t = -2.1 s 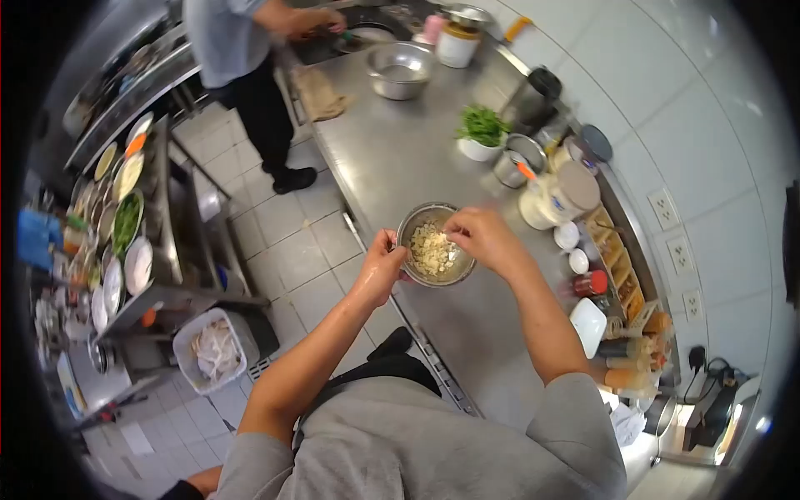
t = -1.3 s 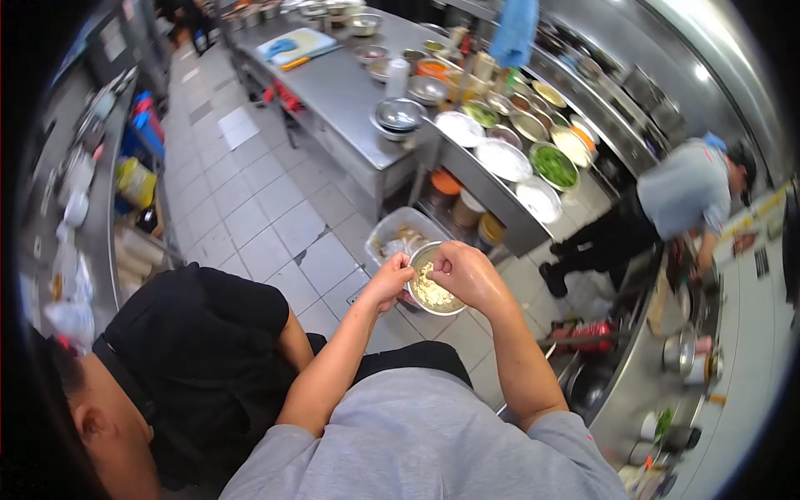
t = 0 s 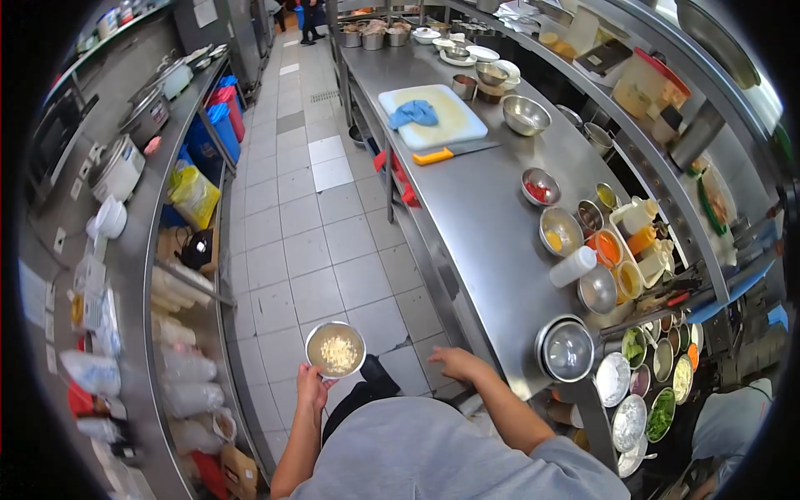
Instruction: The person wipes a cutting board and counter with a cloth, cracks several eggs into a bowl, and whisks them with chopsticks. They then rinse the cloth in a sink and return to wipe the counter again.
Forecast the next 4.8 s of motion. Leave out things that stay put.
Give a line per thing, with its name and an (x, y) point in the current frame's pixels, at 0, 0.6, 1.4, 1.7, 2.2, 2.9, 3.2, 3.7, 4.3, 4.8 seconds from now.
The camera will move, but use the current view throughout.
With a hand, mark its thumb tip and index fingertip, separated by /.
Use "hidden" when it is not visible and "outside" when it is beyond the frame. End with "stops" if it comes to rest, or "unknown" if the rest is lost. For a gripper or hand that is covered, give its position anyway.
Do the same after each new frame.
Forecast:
small steel bowl of chopped garlic: (335, 350) (311, 214) (347, 83) (378, 59) (439, 70) (418, 92) (450, 93) (485, 102) stops
blue cloth: (414, 114) (414, 114) (408, 68) (410, 89) (419, 90) (481, 109) (495, 127) (518, 146) (441, 192) (435, 184)
left hand: (322, 368)/(317, 361) (297, 220)/(293, 219) (333, 82)/(333, 81) (366, 52)/(368, 51) (424, 57)/(425, 56) (407, 82)/(406, 80) (437, 81)/(436, 79) (474, 92)/(470, 91) (427, 127)/(437, 136) (415, 153)/(421, 152)
right hand: (443, 373)/(429, 359) (396, 123)/(405, 105) (409, 65)/(413, 59) (387, 83)/(388, 83) (428, 80)/(437, 80) (473, 106)/(473, 107) (495, 125)/(493, 122) (516, 142)/(517, 140) (430, 181)/(439, 182) (436, 164)/(451, 174)

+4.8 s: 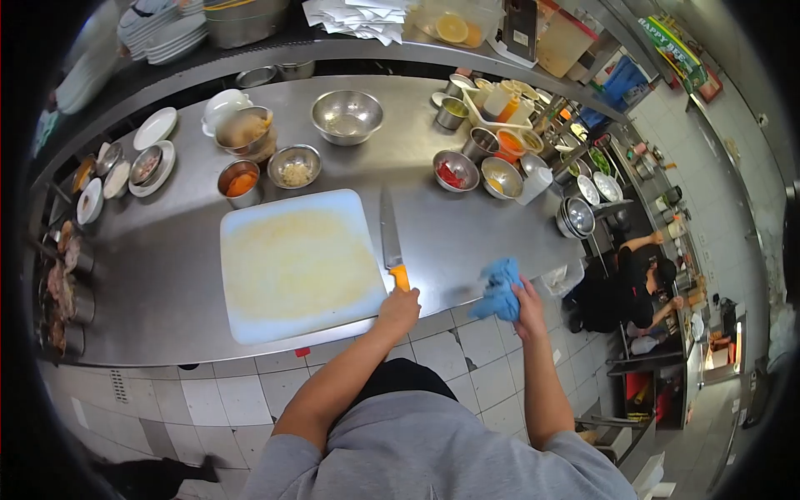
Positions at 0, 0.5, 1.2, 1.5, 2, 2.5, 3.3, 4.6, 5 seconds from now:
blue cloth: (499, 290) (414, 270) (410, 244) (398, 198) (398, 232) (521, 280) (456, 260) (439, 251) (440, 250)
knife with orange handle: (394, 250) (398, 263) (398, 304) (372, 339) (353, 311) (394, 260) (386, 245) stops
left hand: (420, 307)/(412, 297) (413, 328)/(399, 316) (423, 370)/(410, 359) (415, 422)/(399, 412) (413, 390)/(397, 380) (435, 308)/(423, 307) (415, 307)/(405, 287) (199, 320)/(190, 313) (199, 321)/(190, 314)
right hand: (512, 286)/(513, 272) (420, 285)/(425, 269) (403, 238)/(399, 238) (392, 196)/(388, 192) (386, 243)/(380, 232) (533, 281)/(529, 277) (454, 290)/(456, 263) (429, 274)/(441, 259) (429, 274)/(441, 259)

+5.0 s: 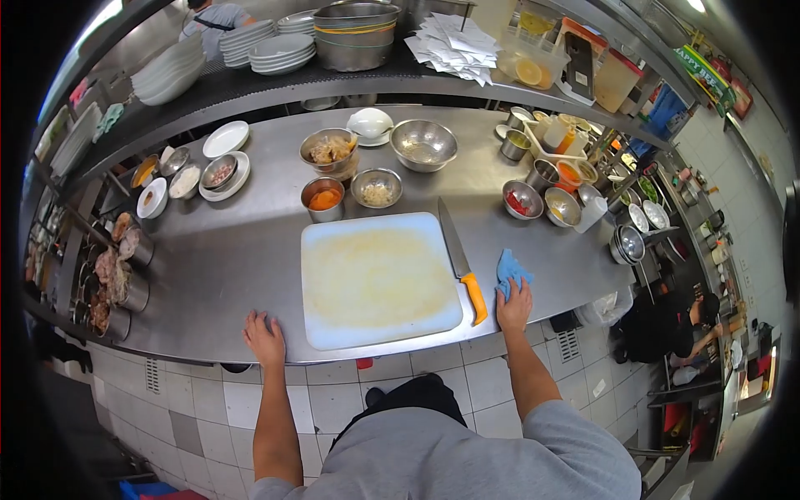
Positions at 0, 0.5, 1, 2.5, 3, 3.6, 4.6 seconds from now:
blue cloth: (511, 271) (503, 290) (609, 310) (547, 274) stops
left hand: (273, 322)/(263, 315) (254, 326)/(254, 321) (367, 410)/(368, 406) (376, 442)/(373, 440) (342, 479)/(342, 479) (352, 497)/(351, 496) (377, 464)/(376, 459)
right hand: (501, 292)/(512, 279) (509, 318)/(511, 304) (613, 303)/(617, 300) (554, 337)/(557, 328) (470, 422)/(464, 414) (423, 420)/(421, 412) (500, 422)/(500, 415)

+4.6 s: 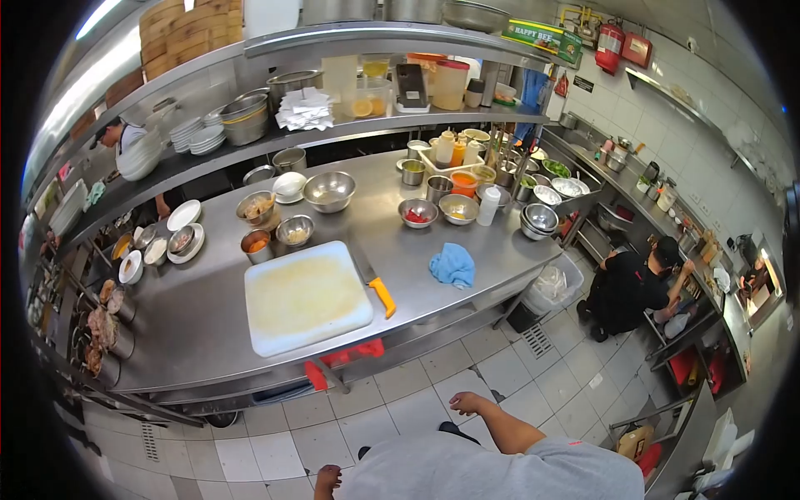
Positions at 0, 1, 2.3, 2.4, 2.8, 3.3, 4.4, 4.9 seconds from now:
blue cloth: (452, 265) (452, 265) (484, 349) (470, 331) (438, 284) (492, 247) (475, 275) (485, 268)
left hand: (342, 469)/(341, 466) (420, 408)/(418, 410) (486, 345)/(491, 339) (466, 336)/(473, 326) (415, 327)/(417, 318) (445, 271)/(443, 266) (521, 221)/(516, 218) (528, 218)/(523, 225)
right hand: (449, 408)/(449, 403) (541, 410)/(540, 406) (501, 336)/(493, 333) (485, 315)/(482, 311) (438, 292)/(435, 273) (501, 236)/(497, 230) (495, 270)/(487, 255) (509, 253)/(504, 241)

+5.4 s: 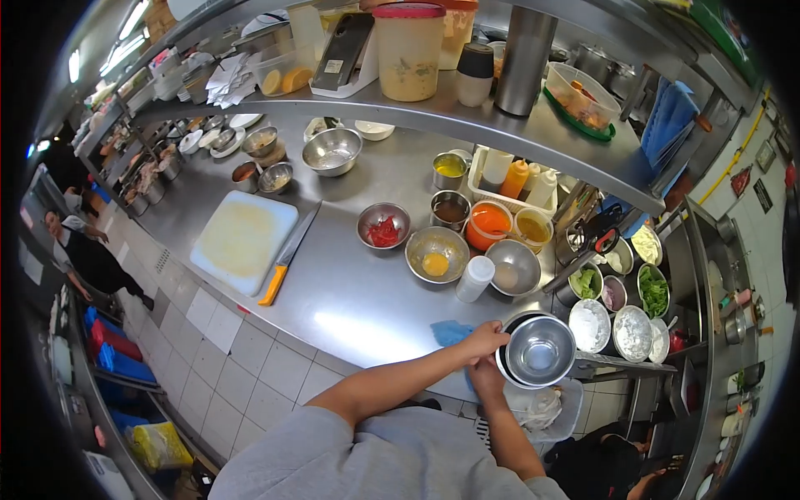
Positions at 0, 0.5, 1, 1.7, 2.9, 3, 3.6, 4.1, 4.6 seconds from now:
blue cloth: (452, 334) (522, 319) (520, 408) (460, 365) (409, 331) (410, 329) (412, 327) (342, 293) (417, 340)
stack of empty steel bowls: (536, 350) (451, 363) (488, 354) (523, 337) stops
steel bowl of red chili: (384, 226) (384, 226) (384, 226) (384, 226) (379, 223) (363, 219) (304, 186) stops
left hand: (509, 338)/(502, 338) (422, 363)/(422, 359) (459, 355)/(455, 353) (415, 371)/(416, 361) (367, 260)/(366, 252) (353, 248)/(353, 242) (297, 213)/(297, 207) (324, 307)/(331, 294) (323, 306)/(330, 279)
right hand: (469, 364)/(476, 351) (522, 328)/(534, 317) (528, 418)/(538, 408) (446, 394)/(462, 373) (418, 358)/(429, 341) (420, 358)/(432, 340) (417, 352)/(437, 338) (327, 317)/(334, 303) (405, 339)/(422, 336)

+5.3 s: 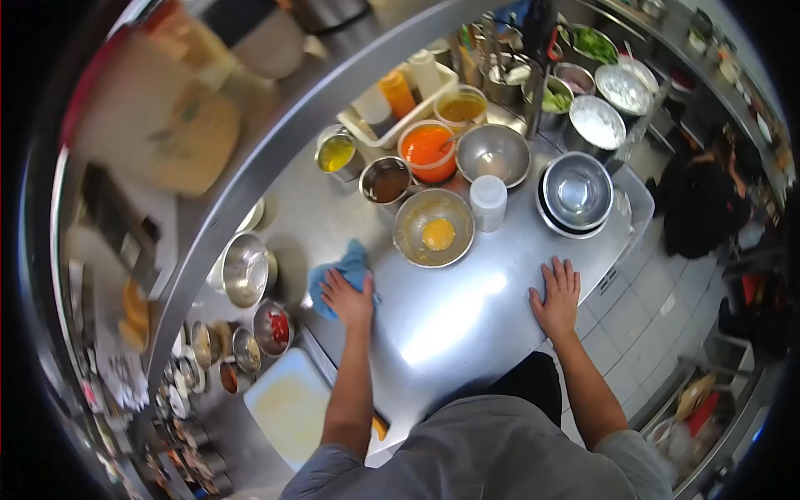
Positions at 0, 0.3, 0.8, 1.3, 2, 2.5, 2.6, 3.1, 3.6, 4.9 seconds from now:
blue cloth: (341, 279) (311, 214) (330, 207) (466, 347) (363, 261) (460, 311) (467, 337) (453, 346) stops
steel bowl with egg yolk: (434, 227) (434, 227) (434, 227) (434, 227) (465, 301) (528, 306) (516, 294) (501, 282) stops
translucent white squeeze bottle: (488, 203) (488, 203) (488, 203) (488, 203) (488, 203) (488, 203) (488, 203) (486, 202) (524, 146) outside
left hand: (367, 277)/(332, 270) (325, 209)/(306, 203) (347, 215)/(337, 197) (469, 385)/(479, 365) (372, 264)/(357, 250) (475, 337)/(481, 315) (477, 364)/(481, 343) (468, 358)/(452, 341) stops
right hand: (537, 292)/(549, 267) (534, 288)/(543, 265) (532, 288)/(542, 266) (533, 295)/(544, 274) (487, 342)/(490, 329) (540, 350)/(548, 340) (532, 340)/(537, 325) (497, 228)/(504, 174) (538, 154)/(550, 100) (526, 280)/(523, 267)

